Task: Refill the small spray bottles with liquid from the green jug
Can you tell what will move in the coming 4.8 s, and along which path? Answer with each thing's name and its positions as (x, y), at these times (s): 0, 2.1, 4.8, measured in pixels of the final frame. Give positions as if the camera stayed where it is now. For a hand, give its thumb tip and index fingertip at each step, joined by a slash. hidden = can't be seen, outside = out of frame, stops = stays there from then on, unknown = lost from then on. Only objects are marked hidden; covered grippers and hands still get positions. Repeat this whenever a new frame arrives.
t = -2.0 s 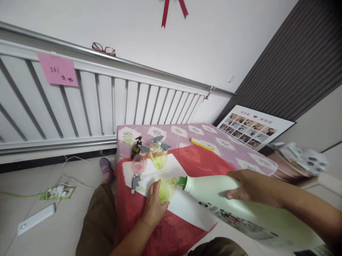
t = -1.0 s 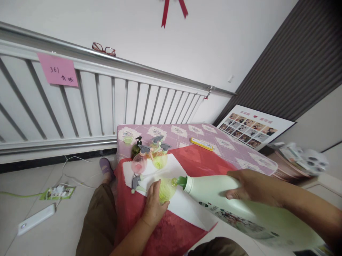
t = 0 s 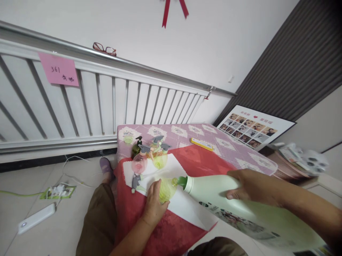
large pale green jug: (243, 210) (205, 180) (209, 179)
round yellow spray bottle: (167, 190) (164, 190) (175, 182)
left hand: (165, 201)/(159, 180) (162, 200)/(157, 181) (142, 185)/(142, 179)
right hand: (227, 194)/(232, 191) (214, 182)/(216, 183) (163, 194)/(157, 186)

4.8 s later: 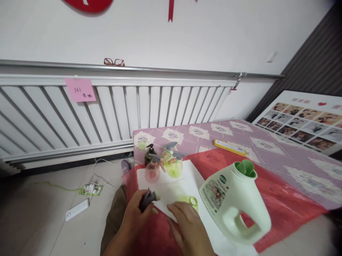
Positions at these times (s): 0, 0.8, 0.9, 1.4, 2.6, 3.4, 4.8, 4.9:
round yellow spray bottle: (188, 203) (186, 209) (185, 209) (188, 210) (179, 208) stops
grey and green spray head: (149, 199) (218, 177) (231, 173) (210, 181) (185, 194) (188, 193) (192, 198) (193, 198)
left hand: (150, 202)/(150, 194) (172, 205)/(167, 183) (178, 218)/(174, 193) (190, 226)/(181, 195) (179, 219)/(176, 194) (179, 220)/(176, 193) (179, 216)/(175, 194) (179, 216)/(175, 194)

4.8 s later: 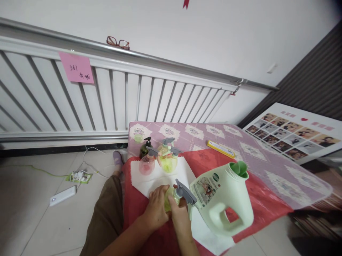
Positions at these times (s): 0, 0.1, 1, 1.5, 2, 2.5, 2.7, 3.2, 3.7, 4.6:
grey and green spray head: (184, 192) (185, 192) (186, 193) (183, 194) (182, 195) (183, 195) (182, 195) (178, 196) (177, 192) (181, 188)
right hand: (171, 194)/(175, 186) (173, 197)/(175, 187) (178, 197)/(174, 181) (175, 197)/(172, 185) (174, 197)/(172, 186) (176, 199)/(171, 185) (176, 198)/(171, 185) (172, 197)/(175, 188) stops

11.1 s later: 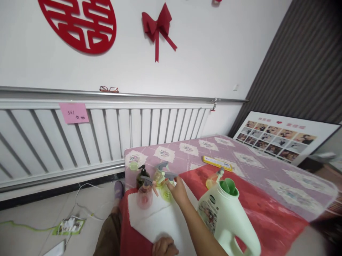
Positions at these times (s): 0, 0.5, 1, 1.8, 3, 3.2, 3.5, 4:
round yellow spray bottle: (167, 191) (175, 213) (170, 243) stops
grey and green spray head: (169, 176) (183, 192) (173, 223) (184, 215) (176, 198) (178, 198) (175, 197) (168, 195)
right hand: (168, 178)/(169, 174) (181, 198)/(183, 200) (172, 231)/(172, 224) (181, 221)/(180, 213) (168, 200)/(169, 201) (170, 202)/(171, 202) (169, 203)/(170, 204) (170, 202)/(172, 201)

